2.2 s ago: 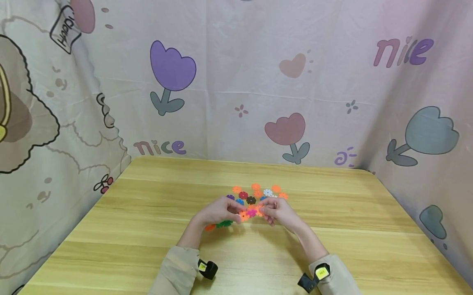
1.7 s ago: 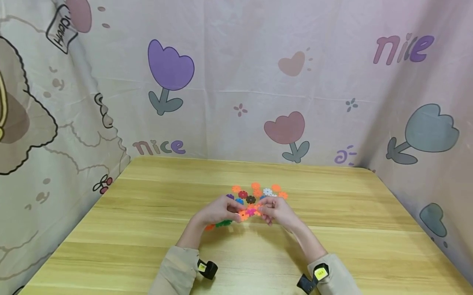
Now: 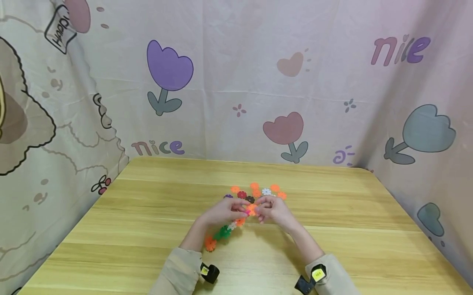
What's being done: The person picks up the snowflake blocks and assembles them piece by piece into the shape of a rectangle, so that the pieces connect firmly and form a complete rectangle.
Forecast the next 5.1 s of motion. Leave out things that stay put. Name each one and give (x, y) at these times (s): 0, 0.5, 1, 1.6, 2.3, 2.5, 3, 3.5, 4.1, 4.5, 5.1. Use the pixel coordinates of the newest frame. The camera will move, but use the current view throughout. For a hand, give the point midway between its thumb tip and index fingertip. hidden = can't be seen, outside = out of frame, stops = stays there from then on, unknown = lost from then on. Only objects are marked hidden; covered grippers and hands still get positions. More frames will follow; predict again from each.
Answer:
orange snowflake block: hidden hidden (251, 208) (250, 207) (253, 206) (253, 199) (253, 193) (250, 194) stops
left hand: (246, 213) (246, 212) (240, 205) (236, 199) (236, 197) stops
right hand: (250, 209) (250, 208) (258, 205) (246, 210) (249, 206) (249, 198) (250, 192) (247, 196) stops

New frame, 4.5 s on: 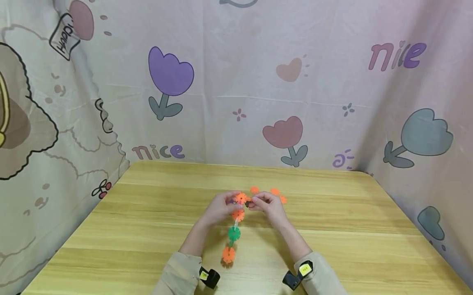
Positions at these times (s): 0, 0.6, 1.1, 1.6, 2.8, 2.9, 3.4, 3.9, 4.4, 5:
orange snowflake block: (284, 200) (284, 200) (284, 200) (284, 200) hidden hidden (281, 199) (283, 200) (267, 199) (256, 200)
right hand: (247, 201) (246, 200) (246, 202) (245, 203) (273, 195) (274, 195) (278, 200) (280, 202) (262, 200) (250, 201)

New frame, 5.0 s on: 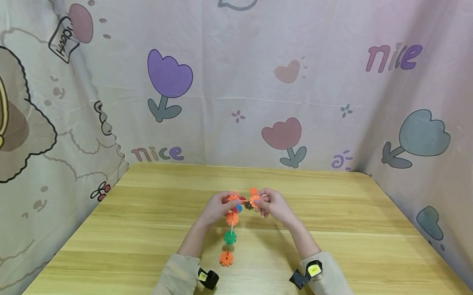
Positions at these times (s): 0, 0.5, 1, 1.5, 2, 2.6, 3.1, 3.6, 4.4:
multicolored snowflake block chain: (232, 225) (233, 226) (233, 227) (233, 227) (235, 228) stops

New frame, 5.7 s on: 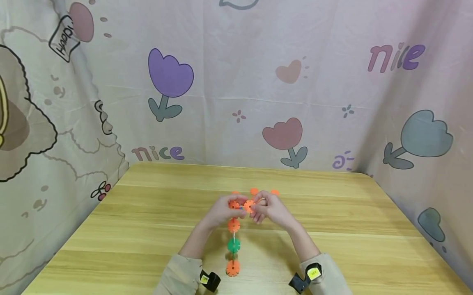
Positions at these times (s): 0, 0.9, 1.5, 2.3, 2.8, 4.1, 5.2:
multicolored snowflake block chain: (234, 229) (229, 227) (229, 227) (228, 226) stops
white snowflake block: hidden (273, 204) (274, 204) (256, 203) (252, 204) (250, 205) (251, 207)
right hand: (247, 207) (276, 196) (271, 206) (252, 202) (250, 202) (246, 208) (247, 209)

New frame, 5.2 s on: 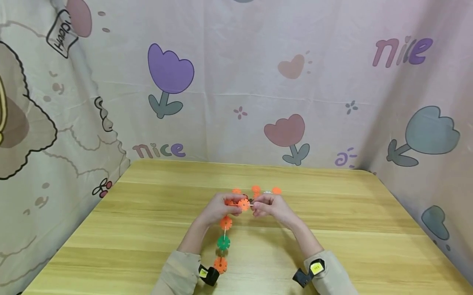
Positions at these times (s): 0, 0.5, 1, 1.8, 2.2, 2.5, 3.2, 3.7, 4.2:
multicolored snowflake block chain: (226, 225) (225, 225) (224, 225) (224, 223) (224, 222) (224, 222) (221, 223) (229, 224) (235, 236)
blue snowflake block: (265, 203) (265, 203) (264, 202) (261, 205) (259, 201) (259, 198) (254, 200) (257, 197) (251, 200)
right hand: (249, 206) (267, 199) (260, 203) (255, 208) (253, 203) (253, 200) (248, 202) stops

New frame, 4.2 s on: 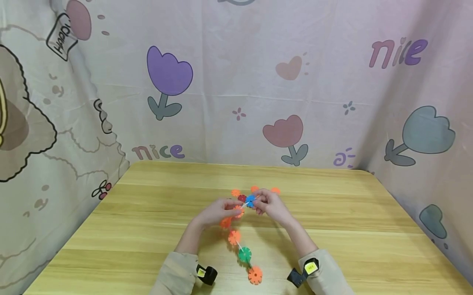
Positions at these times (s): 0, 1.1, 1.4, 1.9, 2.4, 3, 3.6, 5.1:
multicolored snowflake block chain: (234, 237) (237, 239) (236, 240) (236, 240) (238, 240) (240, 239) (241, 240) (245, 239)
orange snowflake block: (239, 211) (233, 219) (231, 219) (230, 220) (231, 220) (232, 220) stops
white snowflake block: (245, 206) (237, 209) stops
blue snowflake block: (251, 201) (239, 203) stops
orange snowflake block: (276, 191) (276, 191) (276, 191) (276, 191) (277, 191) (279, 195) (258, 200) (248, 205)
left hand: (239, 210) (234, 208) (231, 208) (229, 208) (230, 208) (231, 207) stops
right hand: (248, 201) (259, 198) (272, 196) (277, 190) (273, 192) (275, 195) (251, 199) (245, 207)

